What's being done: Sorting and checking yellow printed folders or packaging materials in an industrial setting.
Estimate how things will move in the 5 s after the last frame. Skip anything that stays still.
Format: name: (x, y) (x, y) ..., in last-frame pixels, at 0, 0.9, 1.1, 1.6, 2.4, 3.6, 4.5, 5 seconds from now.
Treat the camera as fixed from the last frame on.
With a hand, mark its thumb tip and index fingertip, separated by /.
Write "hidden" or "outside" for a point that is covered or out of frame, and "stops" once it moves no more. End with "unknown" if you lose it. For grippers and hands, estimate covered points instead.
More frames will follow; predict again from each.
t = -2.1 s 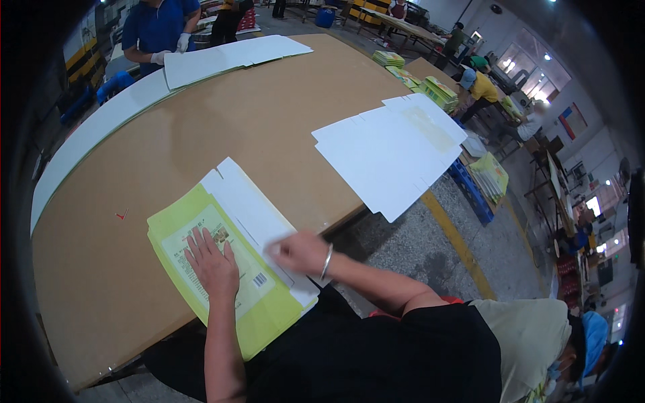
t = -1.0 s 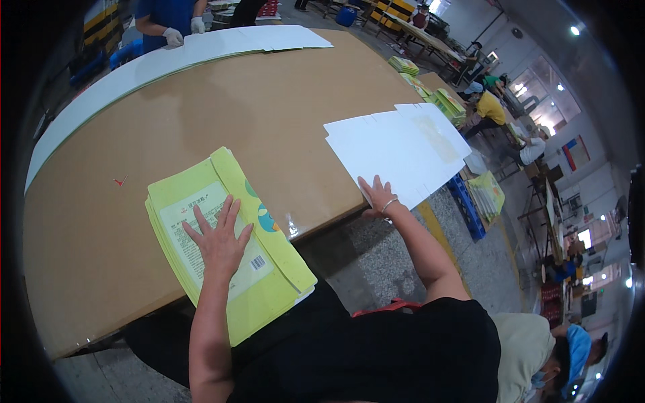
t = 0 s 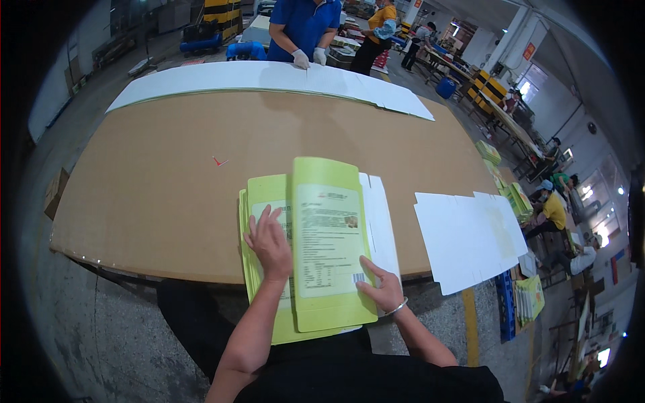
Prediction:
yellow-green printed carton blank: (338, 245) (314, 260) (309, 264) (310, 261) (310, 261) hidden hidden hidden
yellow-green printed carton blank: (467, 238) (467, 238) (467, 238) (465, 239) (349, 240) (317, 260) (302, 259) (302, 259)
yellow-green printed carton blank: hidden hidden hidden hidden (468, 238) (468, 238) (463, 237) (417, 221)
left hand: (280, 226)/(278, 213) (318, 243)/(314, 220) (331, 253)/(335, 231) (334, 257)/(328, 231) (316, 249)/(314, 229) (316, 247)/(307, 223) unknown
right hand: (358, 285)/(362, 259) (367, 253)/(361, 228) (323, 275)/(333, 245) (429, 287)/(430, 251) (363, 279)/(367, 256) (384, 230)/(358, 215) (423, 277)/(431, 245) (455, 253)/(447, 209)

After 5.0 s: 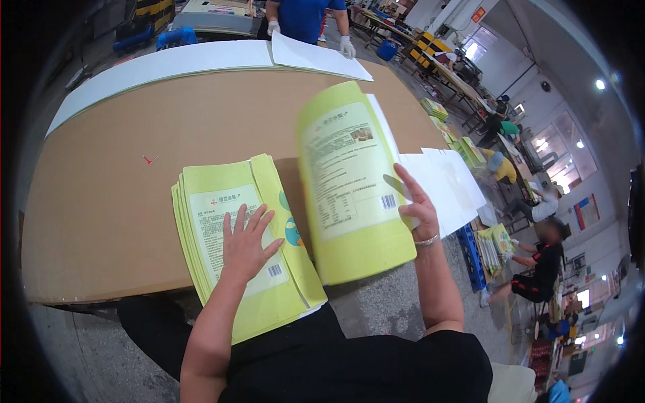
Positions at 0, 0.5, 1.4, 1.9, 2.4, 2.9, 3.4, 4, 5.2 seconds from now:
yellow-green printed carton blank: (355, 186) (275, 226) (259, 242) (250, 244) (248, 244) (248, 244) (248, 244) hidden hidden
yellow-green printed carton blank: (443, 191) (443, 191) (443, 191) (443, 191) (414, 197) (357, 184) (285, 225) (276, 220) (237, 245)
right hand: (405, 215)/(390, 169) (311, 261)/(306, 227) (327, 213)/(326, 201) (267, 264)/(273, 231) (388, 238)/(399, 208) (398, 211)/(391, 169) (338, 260)/(326, 229) (322, 259)/(306, 231) (395, 237)/(409, 205)

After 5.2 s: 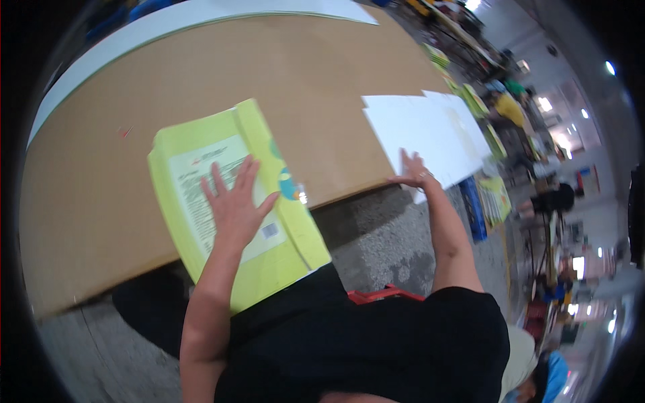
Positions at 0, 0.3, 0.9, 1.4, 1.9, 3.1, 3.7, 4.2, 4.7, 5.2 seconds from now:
yellow-green printed carton blank: (423, 139) (426, 136) (374, 135) (265, 176) (230, 207) (227, 216) (227, 216) (227, 216) (227, 216) hidden
yellow-green printed carton blank: hidden hidden hidden (384, 155) (384, 155) (349, 154) (356, 132) (365, 141) (295, 147) (249, 184)
left hand: (281, 193)/(263, 157) (264, 196)/(248, 160) unknown
right hand: (399, 181)/(413, 147) (389, 175)/(369, 142) (403, 140)/(374, 98) (314, 212)/(313, 176) (279, 231)/(272, 196) (367, 193)/(363, 199) (397, 168)/(398, 169) (354, 199)/(325, 170) (355, 183)/(348, 142) (297, 238)/(291, 198)

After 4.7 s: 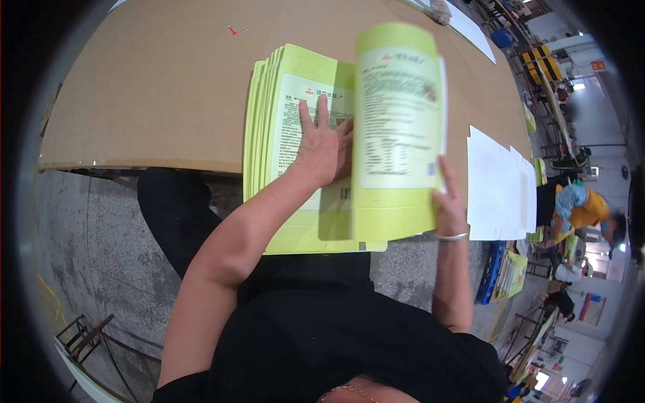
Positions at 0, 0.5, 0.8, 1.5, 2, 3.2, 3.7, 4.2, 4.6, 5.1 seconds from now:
yellow-green printed carton blank: (398, 136) (340, 143) (336, 151) (318, 153) (287, 158) (287, 158) hidden hidden hidden hidden
yellow-green printed carton blank: (497, 189) (497, 189) (497, 189) (497, 189) (497, 189) (347, 147) (332, 149) (334, 153) (323, 150) (323, 150)
left hand: (362, 153)/(366, 117) (317, 108)/(293, 83) (333, 123)/(326, 96) (355, 139)/(365, 114) (357, 154)/(353, 117) (295, 94)/(286, 80) (344, 133)/(335, 103) (352, 146)/(347, 117) (372, 163)/(368, 127) unknown
right hand: (437, 195)/(447, 159) (367, 214)/(381, 177) (356, 213)/(369, 174) (353, 158)/(376, 126) (448, 193)/(470, 173) (377, 199)/(384, 168) (355, 199)/(359, 169) (413, 138)/(401, 112) (409, 176)/(400, 164) (474, 216)/(475, 184)

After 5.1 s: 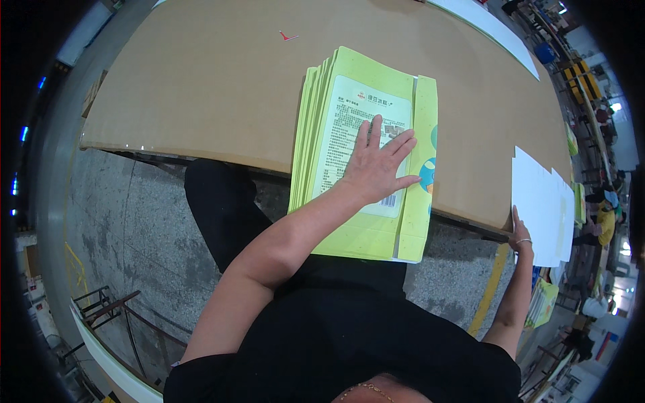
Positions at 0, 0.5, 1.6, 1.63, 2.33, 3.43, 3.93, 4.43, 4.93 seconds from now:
yellow-green printed carton blank: (539, 210) (501, 164) (379, 165) (376, 163) (377, 161) (352, 149) stops
yellow-green printed carton blank: hidden hidden (541, 215) (541, 215) (541, 215) (529, 216) (526, 213) (509, 204) (514, 203)
right hand: (511, 238)/(515, 205) (538, 220)/(547, 179) (423, 217)/(423, 189) (430, 217)/(428, 191) (428, 199)/(422, 182) (534, 257)/(532, 253) (527, 254)/(529, 248) (498, 249)/(516, 264) (463, 234)/(463, 192)

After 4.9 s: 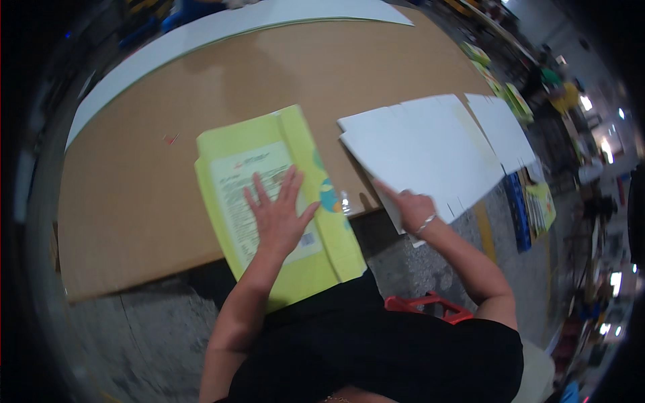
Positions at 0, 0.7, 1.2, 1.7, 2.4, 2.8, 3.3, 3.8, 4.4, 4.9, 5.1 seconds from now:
yellow-green printed carton blank: (423, 161) (301, 194) (269, 211) (260, 212) (247, 218) (247, 218) hidden hidden hidden hidden hidden
yellow-green printed carton blank: hidden (359, 169) (359, 169) (359, 169) (399, 157) (348, 166) (294, 199) (282, 209) (277, 216) (282, 212) (282, 212)
yellow-green printed carton blank: hidden hidden hidden hidden hidden (445, 154) (445, 154) (445, 154) (445, 154) (410, 161) (409, 154)
left hand: (316, 206)/(298, 174) (267, 189)/(256, 175) (266, 200)/(253, 174) (287, 196)/(269, 170) (317, 203)/(294, 166) (296, 211)/(283, 176) (218, 191)/(221, 172) (271, 195)/(258, 174) (291, 188)/(277, 162) (317, 201)/(296, 164) (317, 201)/(296, 165)
right hand: (404, 213)/(378, 179) (354, 233)/(351, 209) (312, 248)/(305, 220) (323, 207)/(313, 167) (404, 226)/(372, 196) (423, 216)/(410, 159) (335, 254)/(332, 216) (320, 267)/(313, 228) (299, 229)/(304, 183) (414, 216)/(397, 187) (430, 195)/(400, 166)

